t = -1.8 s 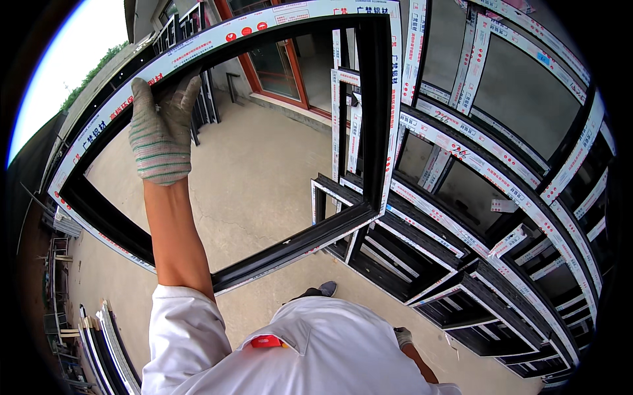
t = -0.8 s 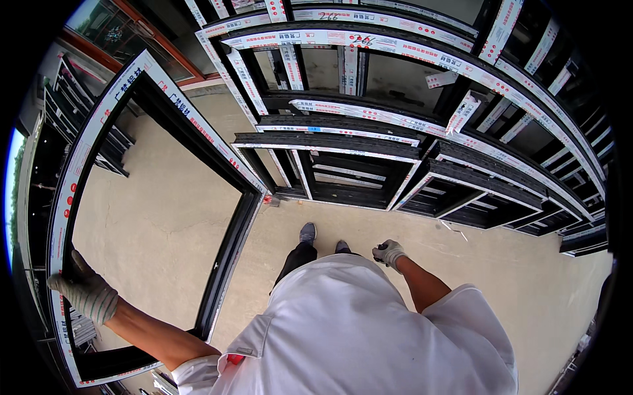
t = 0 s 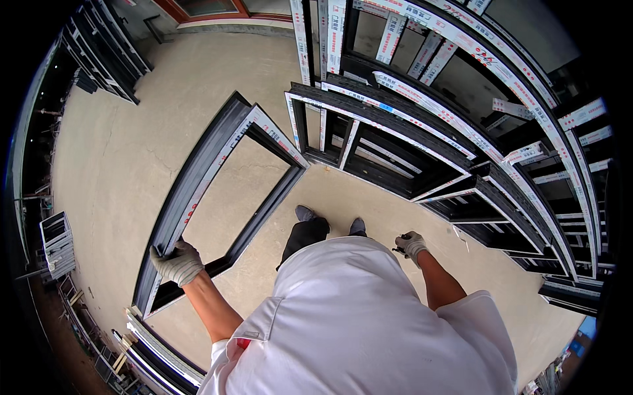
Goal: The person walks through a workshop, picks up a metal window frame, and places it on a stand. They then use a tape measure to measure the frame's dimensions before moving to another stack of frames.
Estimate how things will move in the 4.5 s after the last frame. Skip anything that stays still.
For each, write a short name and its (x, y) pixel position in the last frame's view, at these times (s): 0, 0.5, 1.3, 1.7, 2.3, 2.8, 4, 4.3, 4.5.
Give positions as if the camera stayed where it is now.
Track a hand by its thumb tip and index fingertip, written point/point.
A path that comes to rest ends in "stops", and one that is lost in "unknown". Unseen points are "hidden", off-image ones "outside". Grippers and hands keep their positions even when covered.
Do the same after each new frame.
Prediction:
black metal window frame with white printed film: (220, 202) (169, 229) (168, 242) (136, 227) (104, 208) (90, 199) (65, 196) stops
tape measure with black strap: (404, 243) (319, 180) (203, 125) (160, 130) (126, 125) (94, 135) (70, 152) (73, 145) (72, 147)
left hand: (152, 248)/(156, 237) (142, 267)/(147, 259) (159, 282)/(166, 275) unknown
right hand: (396, 239)/(401, 239) (309, 183)/(319, 176) (196, 129)/(202, 125) (155, 135)/(160, 130) (123, 130)/(126, 127) (92, 137)/(95, 134) (69, 155)/(70, 153) (73, 148)/(74, 146) (72, 149)/(74, 147)

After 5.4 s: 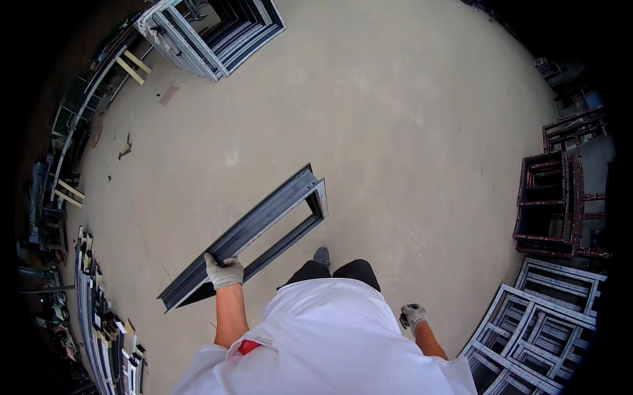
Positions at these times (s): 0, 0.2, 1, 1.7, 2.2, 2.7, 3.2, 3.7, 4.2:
black metal window frame with white printed film: (252, 237) (259, 171) (292, 23) outside outside outside outside outside outside
tape measure with black strap: (407, 318) (413, 284) (390, 64) (379, 11) outside outside outside outside outside
left hand: (202, 250)/(213, 247) (208, 183)/(219, 181) (269, 22)/(272, 24) outside outside outside outside outside outside
right hand: (402, 305)/(405, 304) (410, 271)/(413, 271) (385, 60)/(387, 63) (376, 8)/(377, 11) outside outside outside outside outside

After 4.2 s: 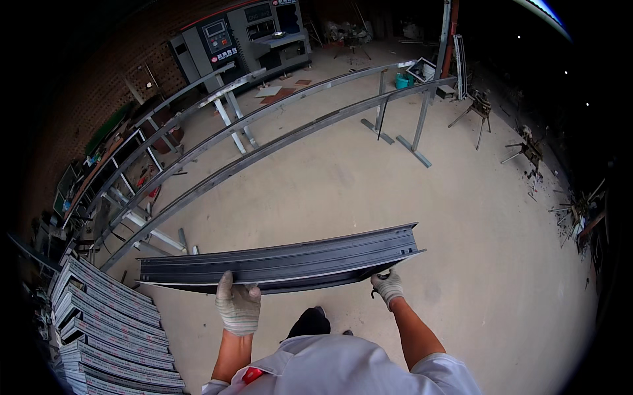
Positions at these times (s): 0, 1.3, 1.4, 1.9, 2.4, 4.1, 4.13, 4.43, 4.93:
black metal window frame with white printed film: (282, 262) (294, 102) (287, 102) (289, 132) (296, 144) stops
tape measure with black strap: (381, 280) (367, 76) (360, 71) (341, 76) (357, 97) (323, 113) stops
left hand: (230, 273)/(234, 265) (266, 40)/(265, 50) (260, 41)/(260, 51) (253, 72)/(256, 77) (268, 84)/(268, 91) (321, 111)/(320, 116) (321, 110)/(321, 115) (322, 109)/(322, 115) (322, 112)/(317, 112)
right hand: (374, 276)/(382, 266) (353, 71)/(362, 77) (346, 66)/(355, 71) (328, 74)/(337, 77) (347, 95)/(354, 97) (315, 101)/(317, 109) (315, 101)/(316, 109) (313, 105)/(311, 106) (316, 102)/(314, 116)

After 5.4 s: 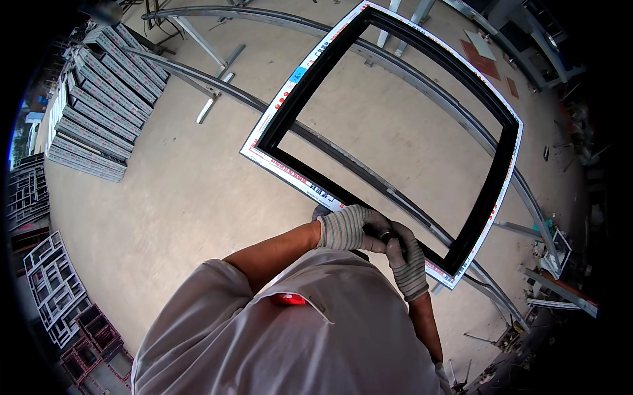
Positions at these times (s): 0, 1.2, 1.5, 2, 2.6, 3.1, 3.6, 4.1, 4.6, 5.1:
tape measure with black strap: (390, 238) (465, 283) (460, 286) (458, 289) (464, 283) (467, 279) (465, 282) (454, 276) (449, 272) (449, 274)
left hand: (381, 249)/(386, 234) (245, 140)/(247, 149) (249, 140)/(251, 147) (256, 148)/(258, 154) (267, 143)/(269, 153) (270, 142)/(271, 152) (262, 137)/(258, 146) (255, 135)/(252, 142) (251, 133)/(248, 139) (250, 133)/(249, 141)
right hand: (390, 242)/(393, 226) (456, 281)/(457, 276) (452, 287)/(453, 283) (452, 287)/(453, 283) (458, 279)/(459, 275) (460, 275)/(461, 272) (462, 280)/(464, 281) (460, 279)/(459, 278) (460, 277)/(459, 277) (460, 274)/(460, 277)

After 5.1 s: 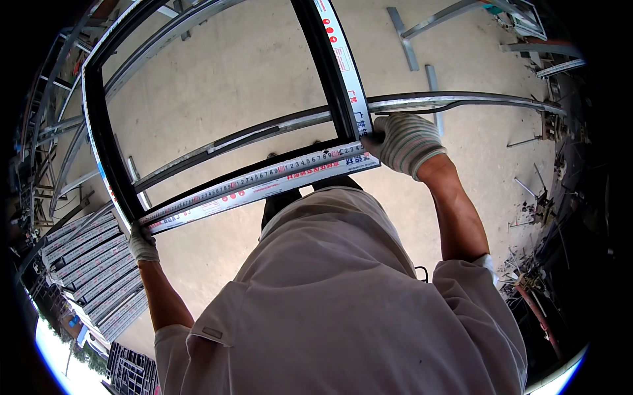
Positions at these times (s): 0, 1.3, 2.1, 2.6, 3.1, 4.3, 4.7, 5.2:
tape measure with black strap: (378, 139) (379, 135) (379, 134) (378, 131) (380, 132) (394, 172) (378, 221) (366, 239)
left hand: (134, 220)/(139, 224) (134, 218)/(138, 222) (134, 217)/(138, 223) (133, 218)/(138, 221) (134, 217)/(138, 223) (119, 152)/(130, 151) (271, 53)/(286, 67) (318, 29)/(328, 43)
right hand: (369, 139)/(382, 139) (368, 137)/(380, 135) (370, 138)/(379, 134) (368, 137)/(380, 135) (370, 136)/(384, 135) (385, 160)/(397, 165) (372, 204)/(376, 213) (365, 231)/(367, 226)

